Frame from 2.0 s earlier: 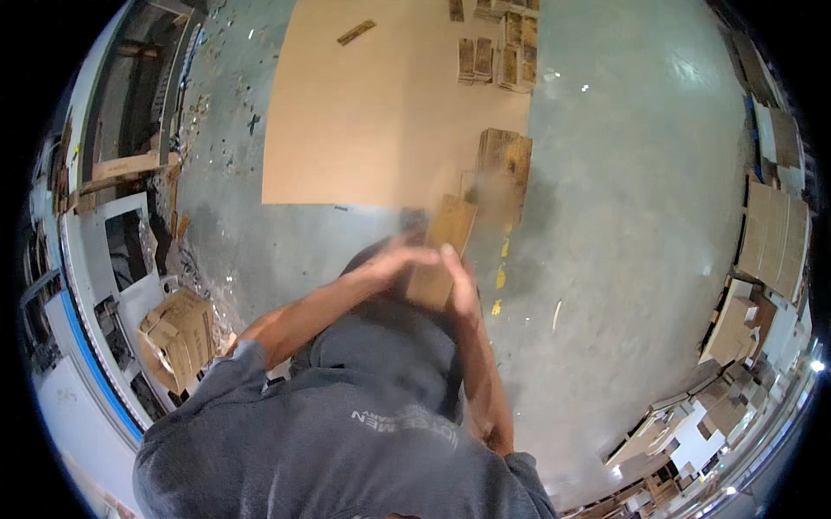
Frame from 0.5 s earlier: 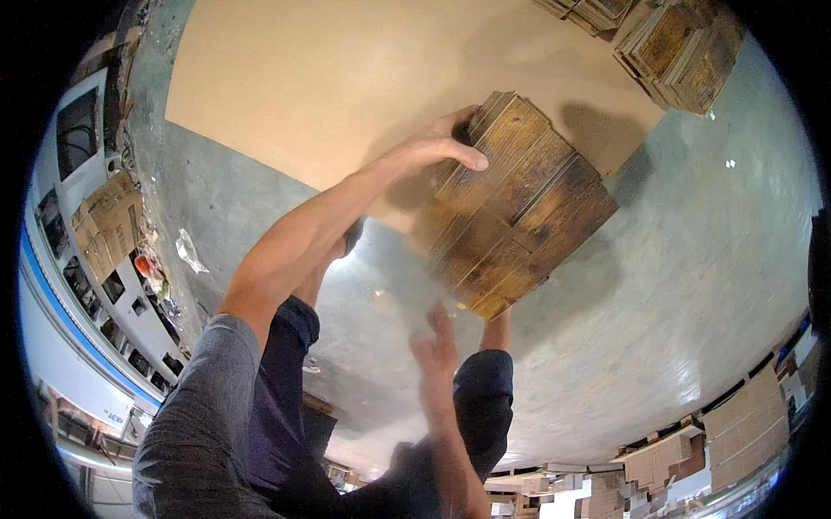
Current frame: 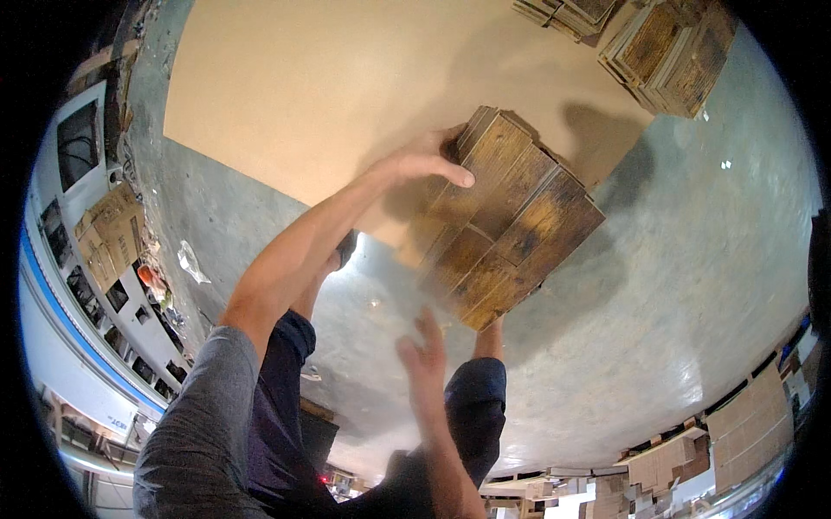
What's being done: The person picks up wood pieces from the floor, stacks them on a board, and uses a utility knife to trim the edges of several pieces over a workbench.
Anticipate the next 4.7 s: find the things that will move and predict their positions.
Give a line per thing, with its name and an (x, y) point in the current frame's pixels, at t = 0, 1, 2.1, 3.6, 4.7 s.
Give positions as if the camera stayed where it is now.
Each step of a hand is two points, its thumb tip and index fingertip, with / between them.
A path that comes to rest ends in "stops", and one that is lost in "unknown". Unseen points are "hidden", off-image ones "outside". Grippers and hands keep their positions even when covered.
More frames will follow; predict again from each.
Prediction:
stack of wood pieces: (495, 158) (499, 152) (463, 170) (476, 162) (476, 157)
left hand: (473, 188)/(468, 130) (489, 192)/(464, 132) (399, 266)/(387, 269) (439, 219)/(428, 219) (442, 210)/(411, 179)
right hand: (399, 339)/(425, 310) (529, 82)/(525, 82) (480, 296)/(486, 279) (571, 150)/(569, 134) (562, 157)/(558, 133)

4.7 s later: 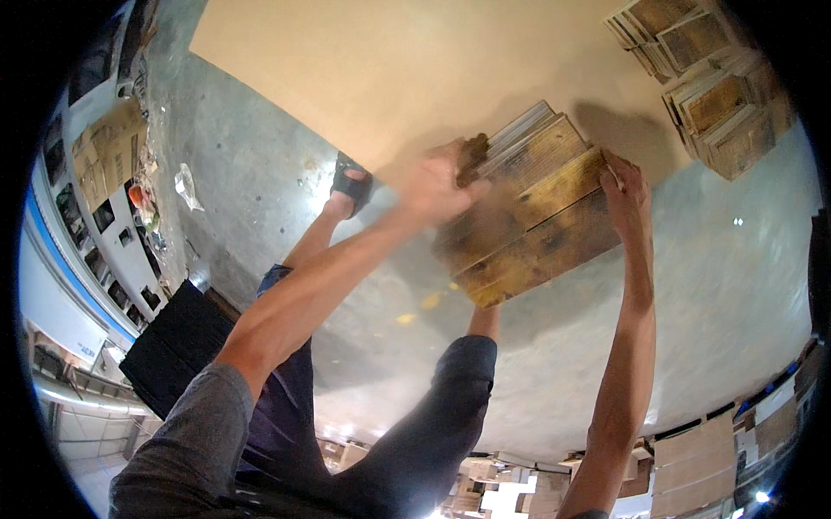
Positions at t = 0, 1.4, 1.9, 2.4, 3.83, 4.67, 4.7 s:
stack of wood pieces: (530, 148) (540, 159) (542, 157) (545, 161) (521, 159) (508, 157) (506, 156)
left hand: (485, 189)/(458, 150) (484, 164)/(479, 156) (487, 164)/(484, 155) (438, 220)/(429, 216) (517, 187)/(497, 165) (478, 179)/(484, 178) (478, 179)/(483, 178)
right hand: (607, 173)/(609, 149) (554, 96)/(559, 110) (569, 92)/(562, 106) (631, 96)/(623, 101) (548, 95)/(554, 102) (576, 118)/(574, 112) (577, 119)/(576, 112)

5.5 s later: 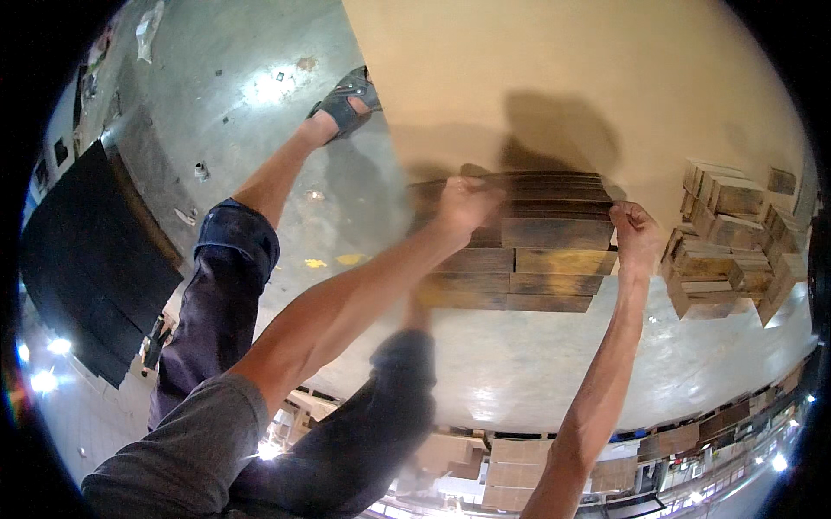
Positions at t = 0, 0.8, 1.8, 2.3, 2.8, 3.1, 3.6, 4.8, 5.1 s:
stack of wood pieces: (556, 210) (557, 210) (581, 231) (581, 231) (581, 231) hidden hidden hidden hidden
short brown wood piece: hidden hidden (524, 147) (521, 142) (610, 162) hidden hidden hidden hidden
short dark wood piece: hidden hidden (554, 177) (566, 156) (531, 183) (732, 363) hidden hidden hidden
left hand: (498, 196)/(501, 194) (501, 192)/(506, 179) (481, 139)/(492, 133) (475, 157)/(473, 146) (496, 142)/(523, 131) unknown
right hand: (616, 206)/(612, 207) (617, 210)/(615, 212) (612, 203)/(617, 198) (528, 174)/(528, 160) (616, 227)/(588, 169) unknown

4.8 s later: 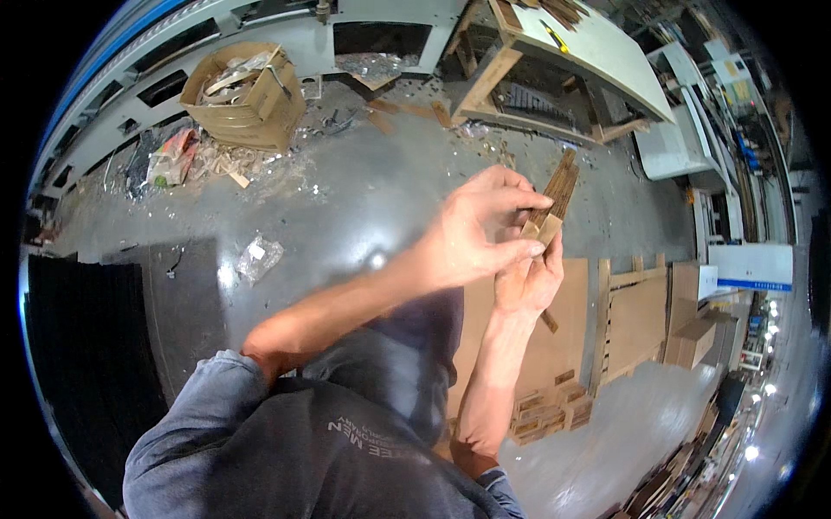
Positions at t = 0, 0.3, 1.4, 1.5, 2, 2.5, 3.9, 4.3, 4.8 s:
yellow and black utility knife: (556, 36) (556, 36) (556, 36) (556, 36) (556, 36) (550, 34) (581, 66) stops
short brown wood piece: (558, 199) (541, 142) (611, 77) (617, 71) (595, 48) (598, 33) (567, 58) stops
short dark wood piece: (544, 202) (514, 150) (560, 73) (569, 76) (606, 61) stops
left hand: (526, 246)/(546, 201) (501, 160)/(504, 127) (571, 45)/(568, 45) (579, 47)/(575, 47) (589, 40)/(587, 43) (560, 48)/(548, 36) (589, 67)/(575, 66) stops
right hand: (556, 233)/(546, 201) (531, 164)/(511, 137) (608, 76)/(607, 84) (614, 71)/(612, 77) (600, 57)/(595, 42) (599, 27)/(584, 26) (572, 55)/(563, 51) stops

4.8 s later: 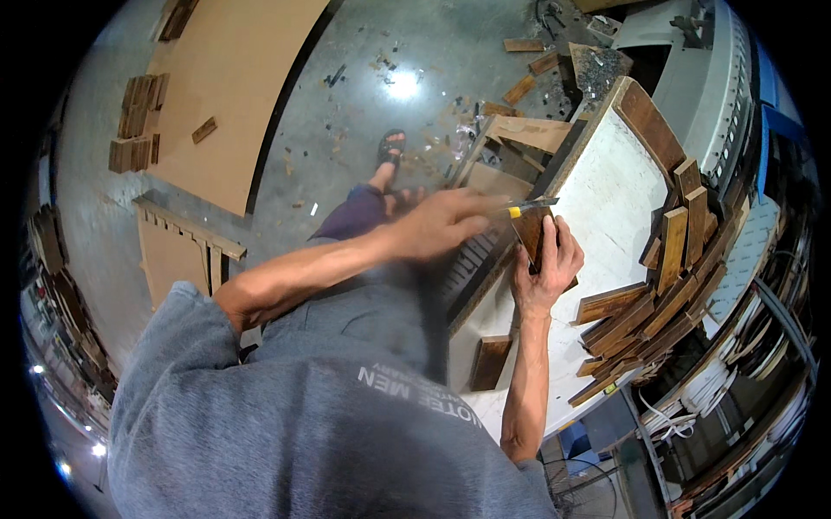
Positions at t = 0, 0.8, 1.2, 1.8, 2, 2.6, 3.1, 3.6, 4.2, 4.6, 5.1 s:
yellow and black utility knife: (506, 213) (506, 214) (435, 148) (446, 175) (433, 166) (379, 64) (378, 40) (424, 36) (516, 40) (502, 43) outside
short brown wood piece: (531, 234) (533, 237) (555, 297) (490, 366) stops
brown wood plank: (523, 45) (523, 45) (523, 45) (523, 45) (523, 45) (523, 45) (523, 45) (523, 45) (528, 43) (512, 44) outside
brown wood plank: (544, 62) (544, 62) (544, 62) (544, 62) (544, 62) (544, 62) (544, 62) (544, 62) (544, 62) (546, 59) outside
brown wood plank: (519, 90) (519, 90) (519, 90) (519, 90) (519, 90) (519, 90) (519, 90) (519, 90) (533, 83) (544, 61) (439, 3)
brown wood plank: (499, 110) (499, 110) (499, 110) (499, 110) (499, 110) (499, 110) (499, 110) (506, 129) (528, 88) (541, 65) (443, 5)
left hand: (485, 227)/(505, 198) (485, 224)/(502, 201) (426, 157)/(431, 162) (441, 188)/(434, 195) (435, 179)/(427, 188) (393, 65)/(393, 69) (388, 45)/(386, 47) (432, 43)/(428, 46) (513, 47)/(511, 35) (504, 51)/(497, 49) outside
right hand: (522, 248)/(549, 219) (521, 248)/(546, 224) (535, 308)/(575, 291) (523, 350)/(550, 346) (565, 306)/(590, 296) (419, 136)/(429, 113) (480, 75)/(480, 81) (498, 119)/(500, 129) (521, 82)/(533, 93) (531, 60)/(545, 70) outside/(428, 6)

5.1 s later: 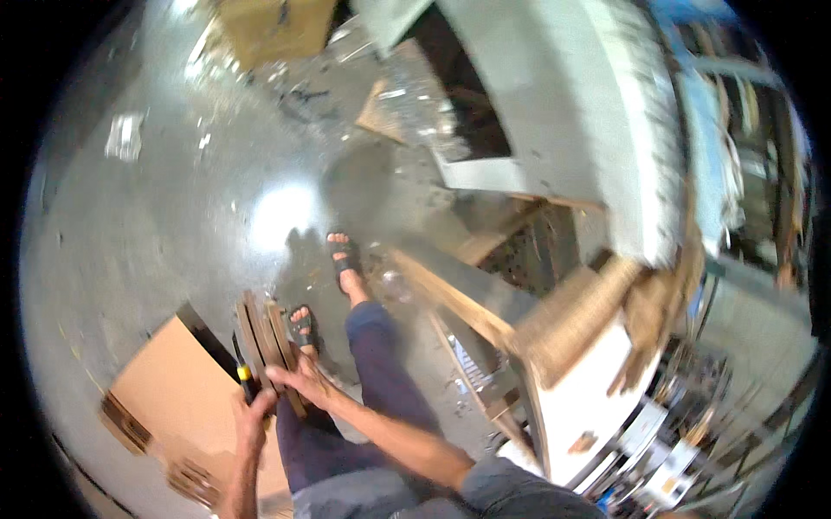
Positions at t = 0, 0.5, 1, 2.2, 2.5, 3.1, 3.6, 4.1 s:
yellow and black utility knife: (245, 378) (422, 515) (545, 501) (557, 515) (548, 510) (541, 506) (578, 477) (528, 488)
brown wood plank: (248, 337) (501, 469) (580, 471) (582, 503) (579, 480) (582, 494) (601, 460) (595, 467)
brown wood plank: (262, 335) (592, 434) hidden hidden hidden hidden hidden hidden
brown wood plank: (277, 340) (586, 426) hidden hidden hidden hidden hidden hidden
brown wood plank: (284, 345) (590, 441) hidden hidden hidden hidden hidden hidden
left hand: (271, 390)/(273, 387) outside/(450, 498) (553, 505)/(535, 501) (569, 514)/(570, 503) (567, 508)/(562, 494) (559, 495)/(554, 494) (585, 481)/(576, 475) (532, 491)/(529, 489)
right hand: (270, 373)/(273, 342) (574, 440)/(617, 417) (553, 486)/(571, 480) (590, 479)/(593, 493) (579, 483)/(571, 467) (600, 482)/(577, 486) (587, 459)/(611, 449) (615, 430)/(640, 405)

